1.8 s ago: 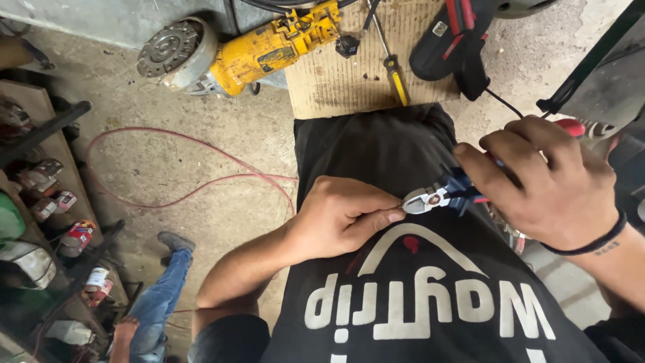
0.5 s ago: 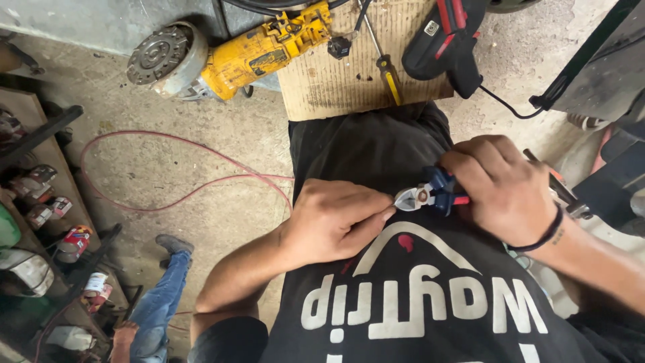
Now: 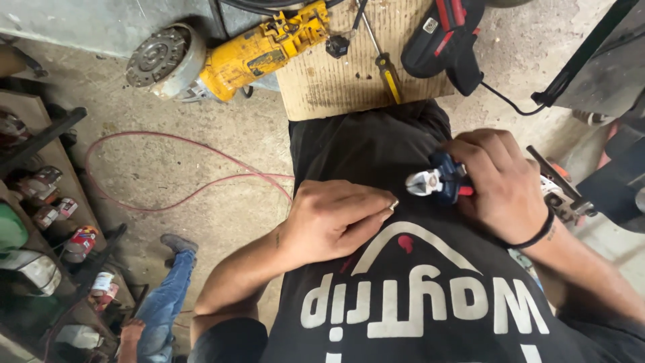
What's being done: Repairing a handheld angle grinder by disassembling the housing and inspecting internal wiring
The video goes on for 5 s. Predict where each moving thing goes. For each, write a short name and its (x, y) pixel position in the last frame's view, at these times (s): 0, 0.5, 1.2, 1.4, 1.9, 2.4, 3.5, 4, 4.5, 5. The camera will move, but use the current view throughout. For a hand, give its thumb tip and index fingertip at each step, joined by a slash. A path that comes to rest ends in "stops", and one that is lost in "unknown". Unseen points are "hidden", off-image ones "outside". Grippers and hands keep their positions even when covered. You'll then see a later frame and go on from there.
red and blue cutting pliers: (446, 179) (357, 86) (352, 74) stops
small metal wire terminal: (394, 204) (381, 204) (384, 184) (375, 181) (359, 173) hidden (363, 143) (357, 139) (354, 144) (357, 145)
left hand: (389, 210)/(391, 206) (377, 205)/(385, 203) (375, 187)/(382, 184) (371, 187)/(372, 183) (349, 175)/(346, 179) (333, 147)/(335, 151) (360, 150)/(359, 150) (351, 147)/(354, 142) (352, 146)/(355, 150) (351, 150)/(353, 148)
right hand: (463, 165)/(452, 145) (374, 103)/(367, 75) (388, 183)/(390, 181) (381, 180)/(386, 180) (364, 170)/(366, 169) (360, 133)/(359, 134) (395, 104)/(389, 108) (404, 61)/(395, 47) (357, 144)/(356, 136) (361, 147)/(363, 139)

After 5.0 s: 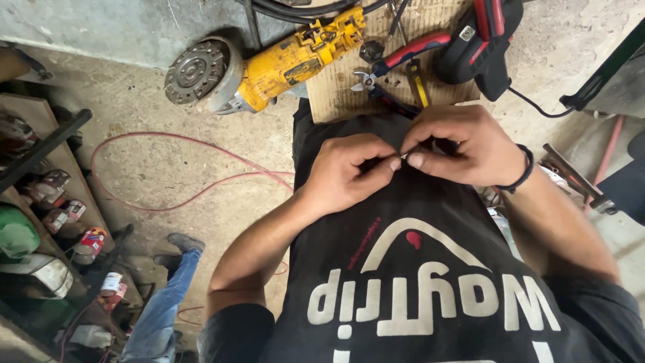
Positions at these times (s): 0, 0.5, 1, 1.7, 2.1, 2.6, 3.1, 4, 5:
red and blue cutting pliers: (384, 80) (384, 80) (384, 80) (384, 80) (384, 80) (384, 80) (384, 80) (384, 80) (379, 96)
small metal wire terminal: (403, 156) (403, 159) (394, 157) (385, 173) (368, 173) (348, 171) hidden hidden hidden
left hand: (397, 161)/(399, 159) (397, 164)/(385, 166) (390, 162)/(388, 161) (381, 174)/(385, 171) (362, 174)/(367, 174) (343, 170)/(347, 170) (360, 143)/(357, 133) (314, 62)/(317, 61) (326, 65)/(327, 58)
right hand: (407, 158)/(409, 151) (407, 154)/(409, 155) (441, 140)/(445, 131) (387, 174)/(386, 168) (369, 172)/(374, 165) (350, 169)/(357, 168) (375, 134)/(377, 126) (368, 48)/(369, 48) (373, 119)/(378, 68)

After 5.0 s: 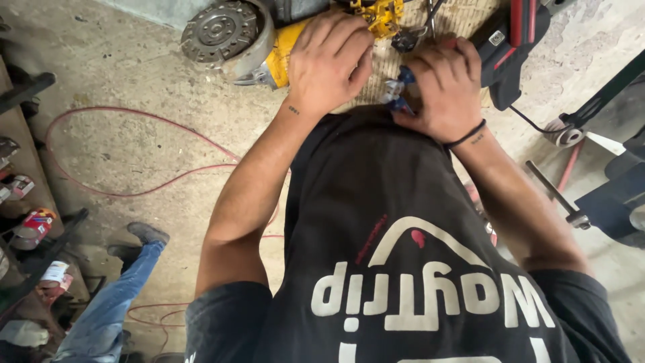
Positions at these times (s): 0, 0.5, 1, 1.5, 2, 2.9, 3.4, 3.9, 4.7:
red and blue cutting pliers: (405, 89) (573, 91) (470, 121) (478, 105) (461, 69) (432, 30) (429, 38) (429, 31) (430, 32)
small metal wire terminal: hidden hidden (416, 107) (406, 105) (378, 93) (375, 65) hidden hidden hidden
left hand: (367, 45)/(370, 38) (379, 46)/(380, 45) (413, 117)/(409, 110) (404, 117)/(396, 117) (377, 95)/(372, 95) (373, 71)/(370, 58) (373, 68)/(383, 27) (379, 52)/(382, 20) (369, 58)/(382, 21)
right hand: (394, 112)/(410, 59) (581, 117)/(550, 77) (444, 158)/(434, 128) (456, 132)/(445, 113) (466, 77)/(472, 55) (467, 27)/outside (425, 57)/(451, 12) (432, 52)/(448, 8) (445, 50)/(450, 12)

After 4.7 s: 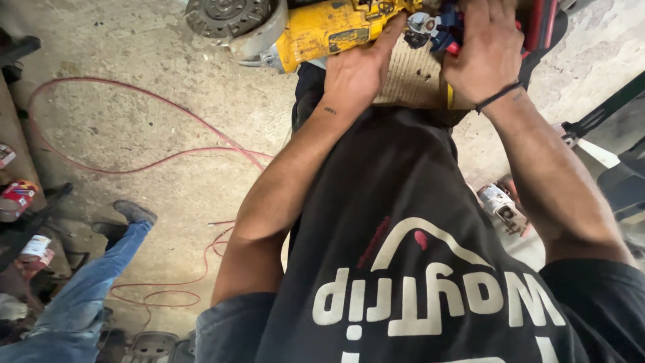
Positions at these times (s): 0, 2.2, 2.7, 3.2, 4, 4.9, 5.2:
left hand: (380, 52)/(399, 14) (420, 33)/(407, 49) (412, 33)/(388, 59) (415, 39)/(413, 35) (321, 117)/(323, 104) (245, 215)/(244, 207) (223, 208)/(223, 198)

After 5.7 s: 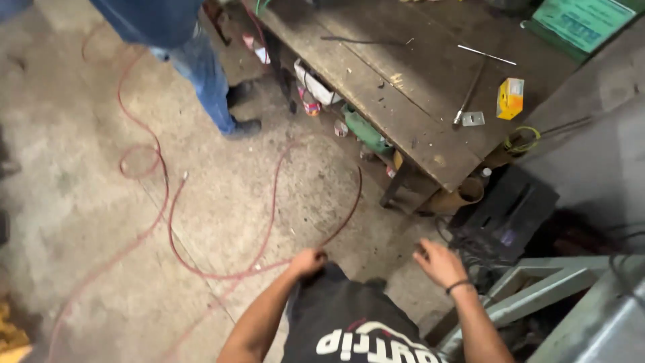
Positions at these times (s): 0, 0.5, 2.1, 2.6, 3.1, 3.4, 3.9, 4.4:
left hand: (326, 265)/(327, 262) (378, 175)/(380, 174) unknown
right hand: (415, 260)/(418, 253) (439, 200)/(439, 194) outside outside outside outside outside outside

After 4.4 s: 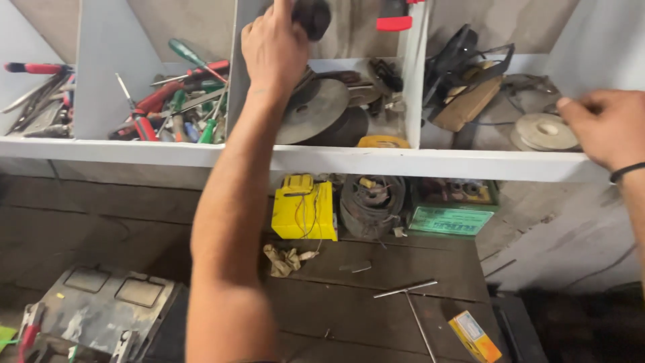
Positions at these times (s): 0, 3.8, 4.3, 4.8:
left hand: (297, 28)/(289, 10) outside outside unknown
right hand: (561, 99)/(573, 118) outside outside unknown

